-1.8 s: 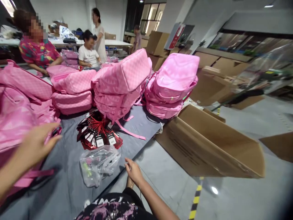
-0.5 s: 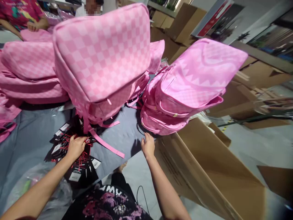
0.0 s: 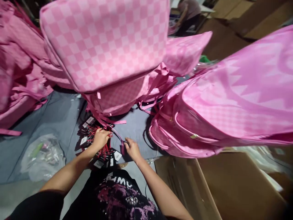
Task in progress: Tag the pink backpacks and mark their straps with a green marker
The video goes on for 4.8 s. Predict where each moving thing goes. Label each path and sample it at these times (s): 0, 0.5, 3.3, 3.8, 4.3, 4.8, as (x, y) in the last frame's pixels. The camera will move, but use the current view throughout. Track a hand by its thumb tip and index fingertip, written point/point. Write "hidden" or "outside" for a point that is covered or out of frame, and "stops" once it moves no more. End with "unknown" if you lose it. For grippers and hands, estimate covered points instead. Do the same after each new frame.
bunch of hang tags with red strings: (100, 144) (112, 143) (124, 135) stops
right hand: (126, 143)/(124, 139) (118, 138)/(119, 136) unknown

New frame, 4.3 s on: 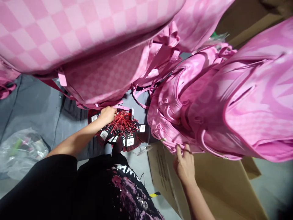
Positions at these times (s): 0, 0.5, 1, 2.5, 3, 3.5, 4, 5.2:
bunch of hang tags with red strings: (119, 125) (119, 126) (107, 126) (93, 124) stops
red and black hang tag: hidden hidden hidden (109, 115) (126, 111) (135, 109) (135, 112) (144, 122)
left hand: (115, 114)/(115, 114) (112, 114)/(111, 117) (99, 118)/(99, 120) (106, 117)/(108, 120) (141, 114)/(143, 116) (146, 118)/(148, 121) (148, 122)/(147, 121) (147, 118)/(149, 120)
right hand: (178, 156)/(176, 145) (157, 155)/(159, 145) (106, 125)/(109, 119) (122, 117)/(121, 113) (143, 129)/(150, 124) (146, 129)/(147, 128) (148, 126)/(147, 127) (147, 127)/(145, 131)

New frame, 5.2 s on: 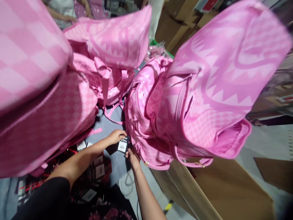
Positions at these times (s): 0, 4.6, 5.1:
red and black hang tag: (123, 145) (120, 132) (120, 133)
left hand: (123, 140)/(126, 141) (126, 145)/(125, 145) (124, 147)/(125, 146)

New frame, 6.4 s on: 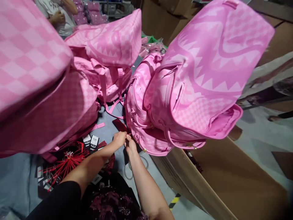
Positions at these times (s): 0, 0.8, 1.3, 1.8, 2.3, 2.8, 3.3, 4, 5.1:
red and black hang tag: hidden hidden hidden hidden hidden hidden (96, 152) (119, 147) (122, 150)
left hand: (128, 136)/(125, 136) (128, 138)/(126, 138) (128, 138)/(126, 137) (126, 138)/(125, 137) (124, 140)/(125, 135) (68, 160)/(63, 154) (69, 157)/(63, 152) (117, 142)/(122, 141) (124, 142)/(127, 135)

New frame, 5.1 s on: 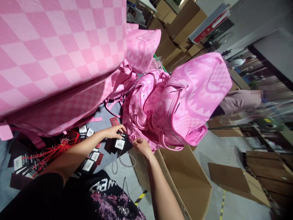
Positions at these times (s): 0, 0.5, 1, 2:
red and black hang tag: (119, 144) (125, 141) (129, 139) (131, 141)
left hand: (123, 138)/(126, 132) (127, 136)/(130, 138) (133, 135)/(130, 133) (137, 142)/(132, 139)
right hand: (134, 142)/(132, 144) (132, 140)/(131, 141) (133, 142)/(136, 141) (135, 136)/(135, 137)

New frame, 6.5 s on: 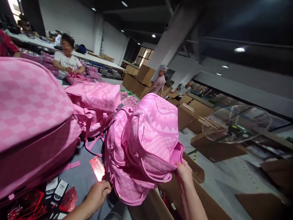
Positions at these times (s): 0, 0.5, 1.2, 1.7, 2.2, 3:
bunch of hang tags with red strings: (46, 202) (46, 202) outside outside outside outside
red and black hang tag: (106, 182) (98, 180) (99, 176) stops
pink shark-mouth backpack: (155, 134) (144, 128) (125, 117) stops
left hand: (107, 192)/(109, 196) (103, 191)/(104, 193) outside/(1, 214) outside/(14, 219) (29, 209)/(28, 208) outside

